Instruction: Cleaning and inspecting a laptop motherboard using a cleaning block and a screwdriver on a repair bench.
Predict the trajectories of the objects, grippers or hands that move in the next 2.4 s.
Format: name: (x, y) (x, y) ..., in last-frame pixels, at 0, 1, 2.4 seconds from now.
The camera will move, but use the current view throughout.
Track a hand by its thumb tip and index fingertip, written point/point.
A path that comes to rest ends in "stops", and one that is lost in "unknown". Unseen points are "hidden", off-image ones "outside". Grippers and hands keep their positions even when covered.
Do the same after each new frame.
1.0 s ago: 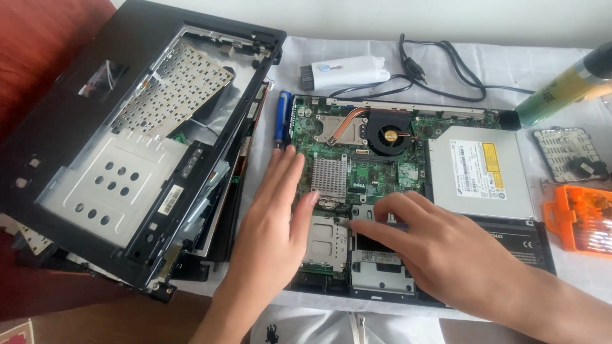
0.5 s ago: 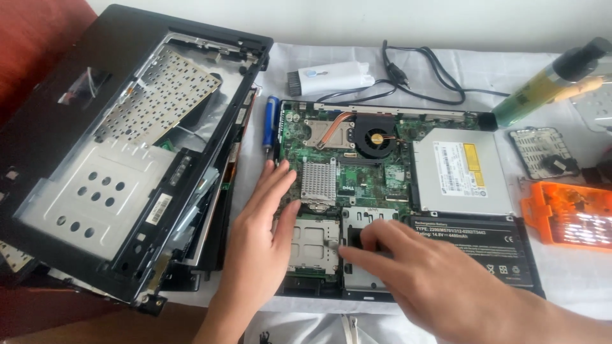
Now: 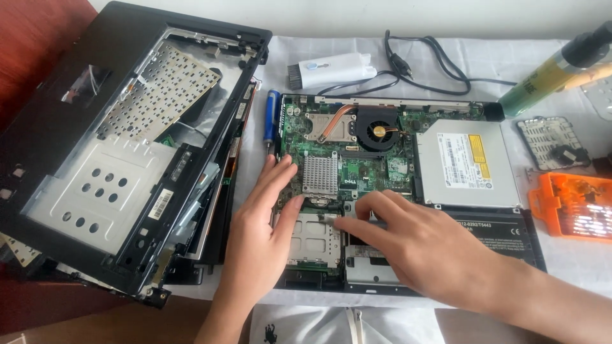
small grey cleaning block: (328, 220) (327, 217) (286, 211)
left hand: (300, 201)/(296, 164) (296, 202)/(292, 163) (250, 195)/(247, 153)
right hand: (398, 236)/(337, 218) (362, 223)/(337, 214) (322, 220)/(296, 208)

